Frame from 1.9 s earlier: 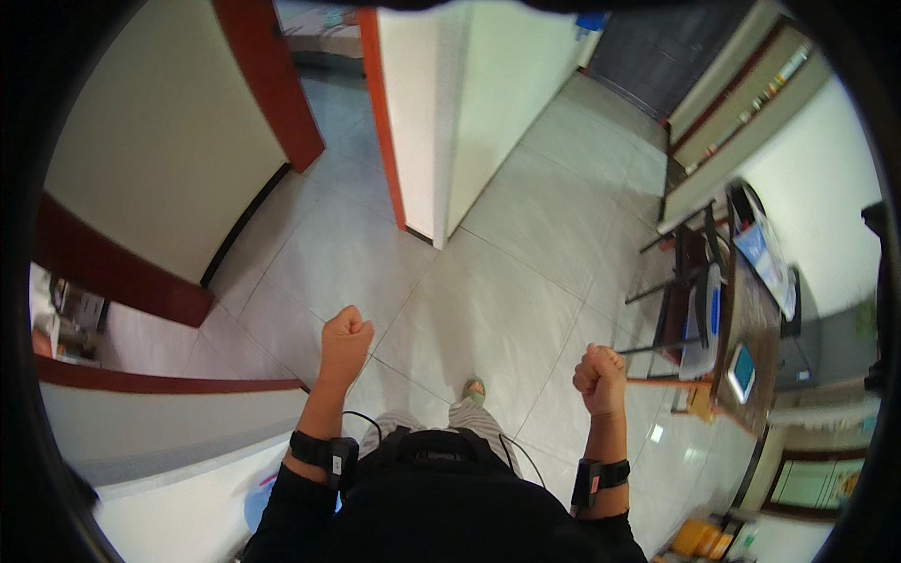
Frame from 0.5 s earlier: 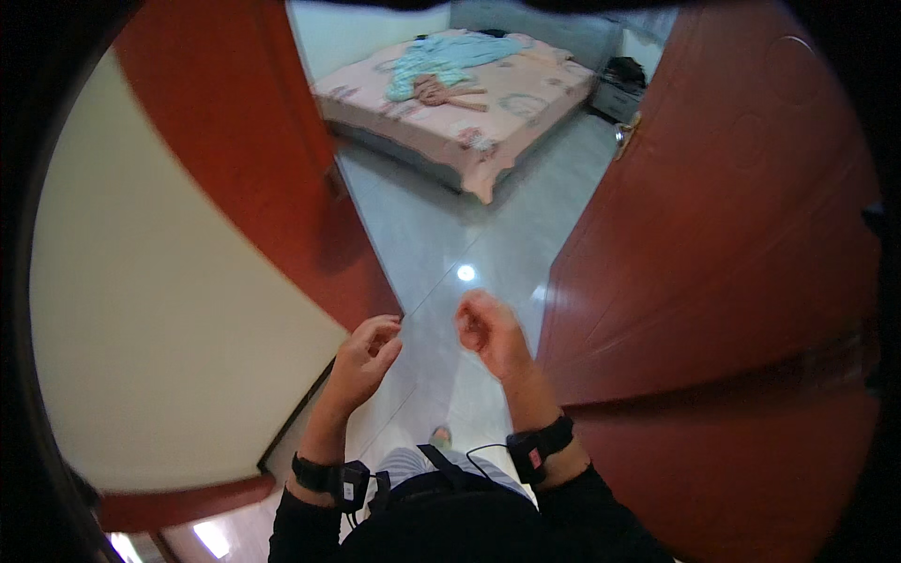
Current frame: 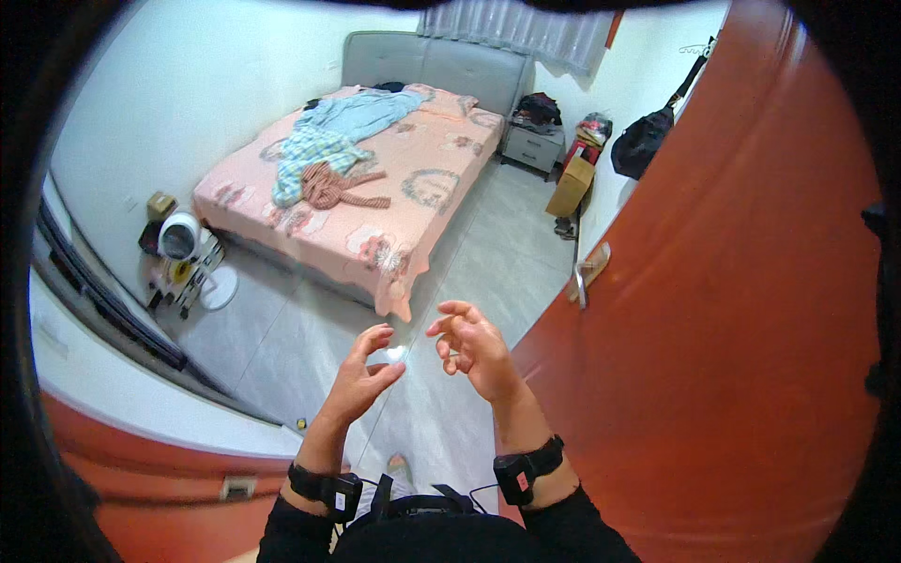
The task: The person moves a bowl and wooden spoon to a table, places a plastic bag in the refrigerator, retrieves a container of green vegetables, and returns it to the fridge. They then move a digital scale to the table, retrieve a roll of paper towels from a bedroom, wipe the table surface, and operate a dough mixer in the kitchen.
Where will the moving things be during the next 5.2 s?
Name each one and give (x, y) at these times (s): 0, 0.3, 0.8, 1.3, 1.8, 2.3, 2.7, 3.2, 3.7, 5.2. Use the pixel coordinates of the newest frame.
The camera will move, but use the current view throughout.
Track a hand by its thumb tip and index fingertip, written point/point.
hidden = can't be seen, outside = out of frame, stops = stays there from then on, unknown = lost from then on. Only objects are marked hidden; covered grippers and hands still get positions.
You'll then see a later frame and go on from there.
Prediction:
gray fringed curtain: (514, 31) (514, 31) (514, 31) (514, 31) (514, 31) (514, 31) (538, 30) (541, 12) (502, 8) (507, 7)
left hand: (406, 369)/(395, 334) (471, 244)/(464, 230) (420, 147)/(418, 150) (474, 109)/(472, 111) (472, 83)/(469, 84) (512, 48)/(510, 47) (537, 38)/(532, 32) (511, 16)/(520, 11) (456, 8)/(458, 2) (471, 6)/(470, 2)
right hand: (466, 314)/(446, 305) (578, 164)/(555, 150) (626, 137)/(615, 129) (607, 105)/(597, 102) (579, 77)/(574, 78) (579, 61)/(586, 65) (568, 54)/(575, 56) (536, 39)/(534, 37) (547, 29)/(545, 26) (539, 22)/(542, 18)

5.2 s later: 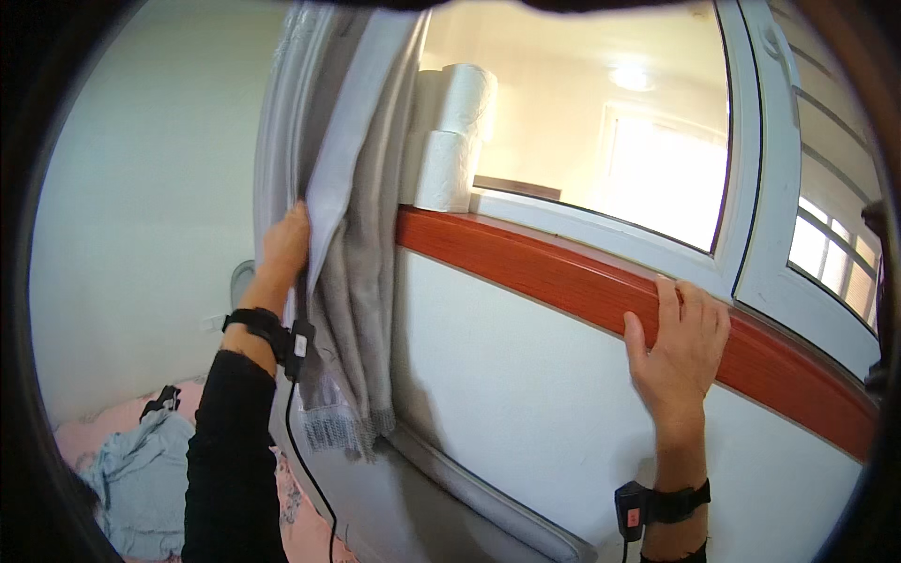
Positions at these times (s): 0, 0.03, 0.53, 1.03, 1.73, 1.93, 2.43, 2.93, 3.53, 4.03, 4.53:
gray fringed curtain: (341, 218) (335, 216) (403, 198) stops
white paper towel roll: (466, 101) (466, 101) (466, 101) (472, 99) (491, 77) (541, 159) (548, 193) (540, 195) (534, 189) (518, 223) outside
white-framed window sash: (824, 197) (824, 197) (824, 197) (824, 197) (824, 197) (824, 197) (824, 197) (819, 190) (841, 228) (855, 289) hidden
left hand: (297, 224)/(299, 199) (290, 221)/(291, 200) (334, 187)/(330, 183) (477, 86)/(457, 52) (505, 75)/(458, 39) (551, 143)/(505, 96) (557, 216)/(509, 153) (549, 216)/(499, 159) (545, 209)/(496, 156) (543, 259)/(472, 204) outside
right hand: (637, 317)/(665, 281) (639, 318)/(666, 281) (651, 321)/(673, 280) (646, 324)/(669, 283) (641, 319)/(665, 280) (636, 315)/(663, 279) (782, 106)/(791, 102) (800, 82)/(809, 79) (758, 327)/(808, 254) (767, 328)/(811, 273) unknown

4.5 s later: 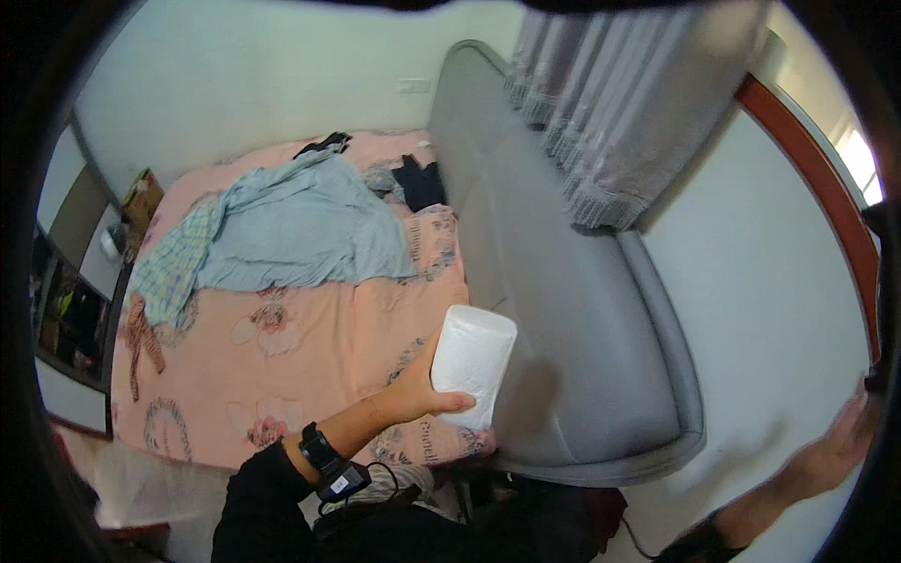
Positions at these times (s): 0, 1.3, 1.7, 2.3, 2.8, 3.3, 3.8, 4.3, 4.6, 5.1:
white paper towel roll: (473, 366) (73, 446) hidden hidden hidden hidden hidden hidden hidden hidden
left hand: (474, 402)/(466, 323) (70, 457)/(78, 454) unknown

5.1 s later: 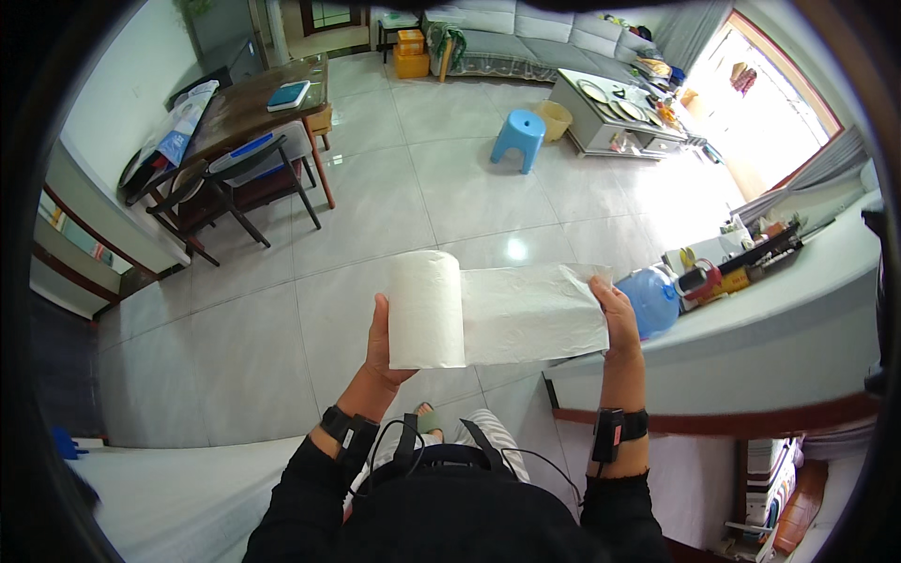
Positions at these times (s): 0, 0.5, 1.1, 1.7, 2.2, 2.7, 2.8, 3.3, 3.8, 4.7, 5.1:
white paper towel roll: (425, 310) (345, 151) (274, 100) (219, 116) (195, 131) (189, 136) (187, 138) (181, 139) (198, 125) (216, 118) (217, 112)
white paper towel sheet: (535, 314) (418, 145) (308, 80) (243, 96) (239, 117) (249, 111) (255, 104) (212, 146) (243, 108) (268, 94) (285, 82)
left hand: (371, 291)/(439, 281) (302, 165)/(345, 151) (260, 118)/(286, 118) (236, 132)/(217, 136) (211, 149)/(195, 165) (204, 151)/(192, 166) (202, 154)/(190, 167) (195, 157)/(182, 172) (209, 144)/(193, 160) (227, 138)/(215, 145) (240, 128)/(236, 128)
right hand: (595, 278)/(578, 281) (395, 175)/(385, 169) (314, 73)/(306, 81) (248, 96)/(247, 96) (239, 137)/(230, 130) (238, 122)/(235, 115) (241, 112)/(243, 103) (200, 157)/(194, 157) (234, 99)/(238, 92) (260, 95)/(263, 86) (281, 76)/(284, 72)

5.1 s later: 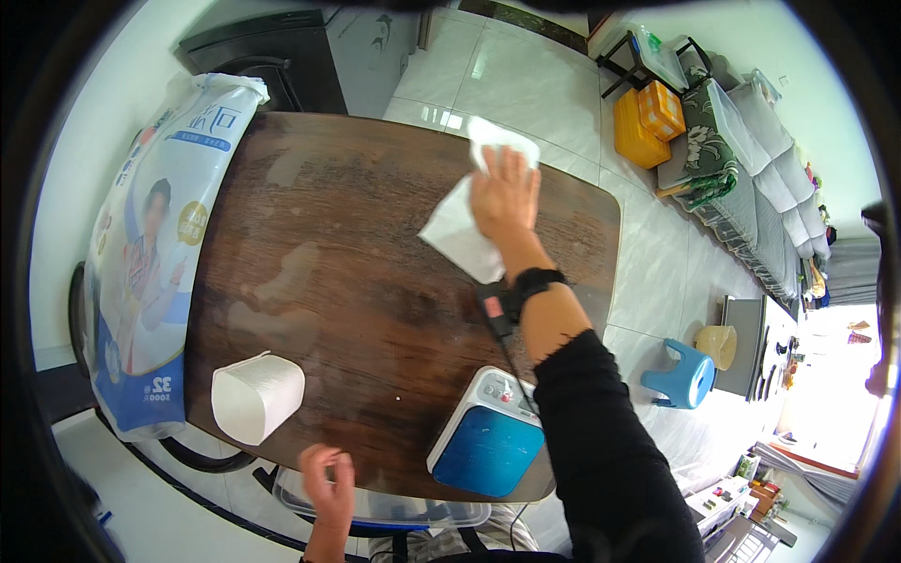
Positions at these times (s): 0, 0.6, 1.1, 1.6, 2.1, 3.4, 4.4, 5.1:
white paper towel roll: (258, 398) (258, 398) (258, 398) (258, 398) (258, 398) (217, 458) (52, 348) hidden
white paper towel sheet: (480, 204) (573, 308) (467, 328) (418, 465) (545, 352) (538, 469) (232, 530) (57, 426)
blue and white digital scale: (489, 434) (490, 423) (442, 446) (345, 484) (458, 458) (494, 443) (494, 443) hidden
left hand: (346, 460)/(331, 448) (462, 451)/(435, 437) (411, 480)/(389, 481) (311, 514)/(294, 517) (424, 479)/(405, 484) (263, 442)/(201, 395) (76, 331)/(55, 307) unknown
right hand: (478, 176)/(489, 150) (572, 292)/(583, 261) (456, 343)/(441, 309) (415, 487)/(393, 462) (537, 360)/(536, 325) (545, 465)/(562, 443) (230, 531)/(230, 518) (49, 404)/(50, 411)

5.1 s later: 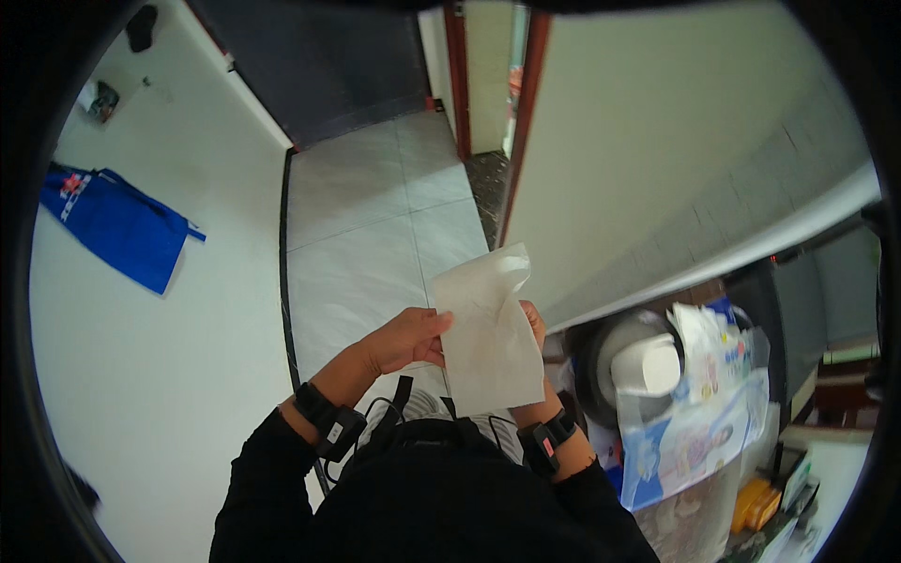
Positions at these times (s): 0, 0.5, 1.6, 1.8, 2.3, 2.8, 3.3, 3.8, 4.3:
white paper towel sheet: (489, 331) (411, 189) (547, 47) (588, 45) (612, 36) (647, 56) (663, 65) (659, 64) (653, 63)
left hand: (447, 307)/(470, 320) (390, 171)/(394, 182) (540, 37)/(546, 41) (585, 32)/(592, 40) (619, 34)/(617, 36) (653, 57)/(647, 53) (667, 67)/(661, 63) (664, 67)/(659, 63) (657, 65)/(652, 63)
right hand: (518, 303)/(495, 297) (428, 176)/(426, 178) (554, 48)/(555, 54) (597, 52)/(598, 48) (658, 68)/(658, 69) (743, 159)/(740, 159) (746, 171)/(743, 176) (749, 175)/(742, 178) (749, 182)/(740, 179)

